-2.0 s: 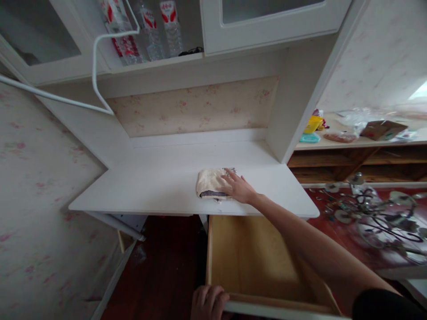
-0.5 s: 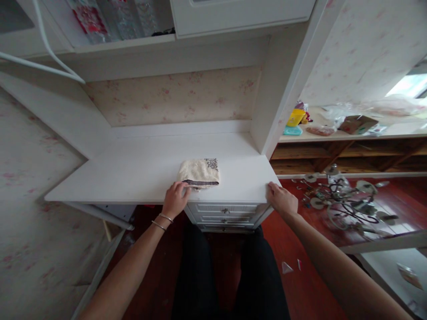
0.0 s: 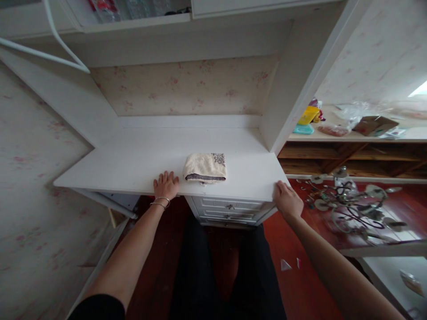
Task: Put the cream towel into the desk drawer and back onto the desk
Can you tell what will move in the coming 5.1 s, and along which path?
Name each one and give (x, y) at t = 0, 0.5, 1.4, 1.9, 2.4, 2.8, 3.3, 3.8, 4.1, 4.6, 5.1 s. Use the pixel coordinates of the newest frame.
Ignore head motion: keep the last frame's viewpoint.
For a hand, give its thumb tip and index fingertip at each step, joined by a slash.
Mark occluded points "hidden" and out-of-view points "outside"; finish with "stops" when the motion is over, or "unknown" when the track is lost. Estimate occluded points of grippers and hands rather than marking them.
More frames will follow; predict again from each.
right hand: (278, 187)/(277, 182) (278, 189)/(275, 183) (279, 189)/(276, 183) (279, 189)/(276, 184) (279, 189)/(276, 184) (277, 190)/(275, 184) (261, 208)/(255, 203) (236, 225)/(229, 208) (236, 220)/(228, 205) stops

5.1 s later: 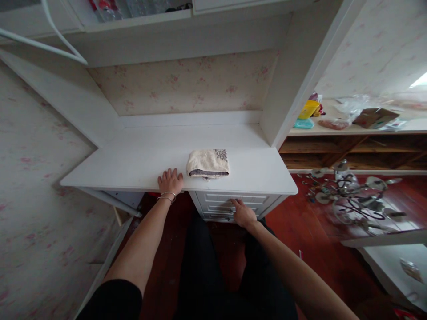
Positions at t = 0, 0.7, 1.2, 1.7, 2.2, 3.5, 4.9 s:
cream towel with dark pattern: (207, 164) (207, 164) (207, 164) (207, 164) (207, 164) (211, 183) (224, 205)
white-fronted wooden desk drawer: (234, 200) (240, 215) (241, 232) (242, 236) (240, 241) stops
right hand: (238, 213)/(231, 201) (240, 246)/(234, 235) (245, 285)/(237, 279) (243, 290)/(236, 288) (243, 296)/(236, 292) (244, 291)/(237, 293) (244, 294)/(239, 298)

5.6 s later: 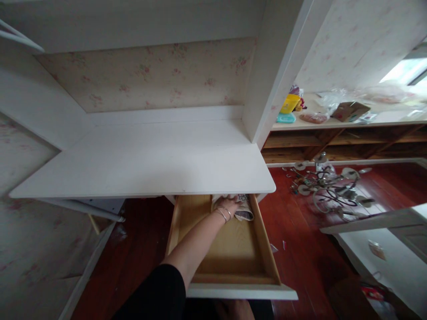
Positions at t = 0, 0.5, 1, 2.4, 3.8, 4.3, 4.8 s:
cream towel with dark pattern: (234, 206) (242, 242) (235, 260) hidden (204, 248) (202, 213) (215, 203)
left hand: (236, 212)/(243, 205) (238, 254)/(243, 252) (237, 277)/(238, 272) unknown

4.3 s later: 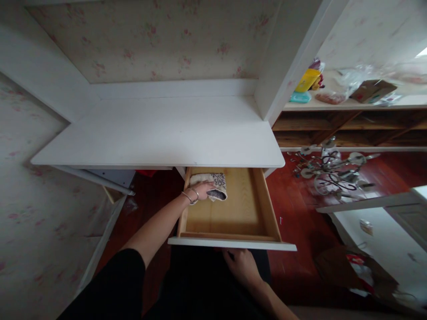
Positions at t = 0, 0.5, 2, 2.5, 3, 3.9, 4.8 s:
cream towel with dark pattern: (209, 186) (223, 177) (237, 227) (212, 199) (195, 179) (230, 179) (269, 201)
left hand: (206, 195)/(217, 190) (229, 182)/(229, 175) (233, 232)/(234, 232) unknown

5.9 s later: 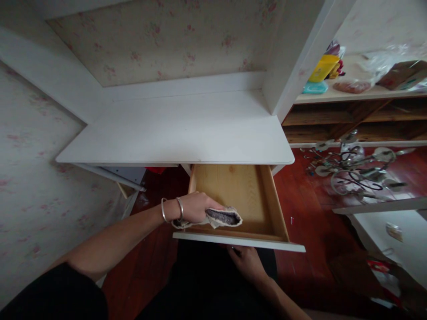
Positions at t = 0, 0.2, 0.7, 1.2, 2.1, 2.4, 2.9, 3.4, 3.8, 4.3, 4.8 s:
cream towel with dark pattern: (212, 216) (199, 207) (197, 183) (195, 166) (192, 135) stops
white-fronted wooden desk drawer: (236, 207) (237, 208) (234, 208) (232, 206) (231, 207) (233, 207) (231, 191) (224, 171) stops
left hand: (209, 220)/(226, 219) (198, 222)/(215, 220) (197, 190)/(207, 190) unknown
right hand: (228, 247)/(224, 246) (228, 246)/(223, 245) (229, 246)/(224, 245) (230, 247)/(225, 249) (226, 245)/(223, 245) (227, 244)/(223, 246) (227, 217)/(224, 222) (226, 175)/(224, 176) (231, 187)/(228, 178) (279, 190)/(276, 188) unknown

